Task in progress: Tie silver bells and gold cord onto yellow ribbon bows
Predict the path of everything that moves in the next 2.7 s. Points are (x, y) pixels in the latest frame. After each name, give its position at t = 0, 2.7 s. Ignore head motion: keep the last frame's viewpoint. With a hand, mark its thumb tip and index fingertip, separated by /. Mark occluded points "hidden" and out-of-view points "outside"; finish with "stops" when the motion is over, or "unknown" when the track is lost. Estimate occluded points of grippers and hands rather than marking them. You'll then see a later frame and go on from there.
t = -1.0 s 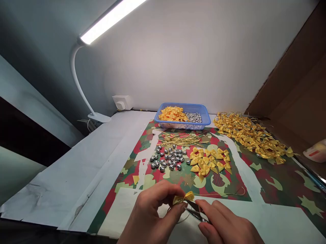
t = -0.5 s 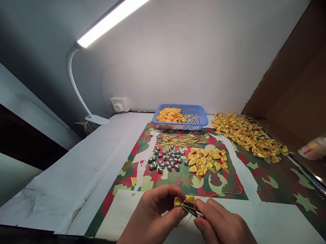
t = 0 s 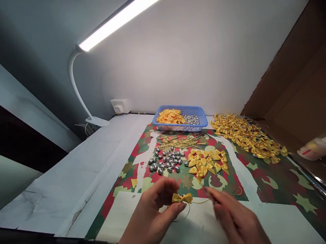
yellow ribbon bow with silver bell: (182, 199) (189, 207)
red-handled thread snips: (210, 196) (259, 192)
left hand: (185, 201)/(181, 196) (195, 209)/(199, 201)
right hand: (220, 198)/(212, 182) (200, 202)/(200, 190)

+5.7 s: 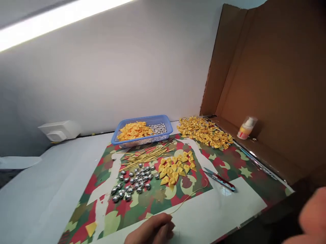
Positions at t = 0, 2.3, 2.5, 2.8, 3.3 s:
long gold cord: (184, 201) (184, 201) (184, 201) (184, 201) (186, 210)

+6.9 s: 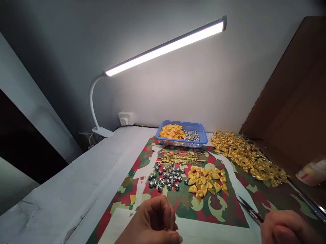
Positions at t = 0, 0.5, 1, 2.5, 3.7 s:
left hand: (181, 237)/(163, 226) outside/(168, 240) (185, 197)/(185, 199) (196, 221)/(194, 208) (197, 223)/(198, 225)

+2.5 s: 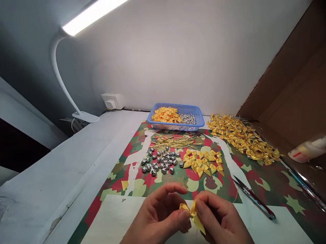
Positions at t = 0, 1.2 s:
left hand: (189, 209)/(187, 194) (190, 209)/(191, 210)

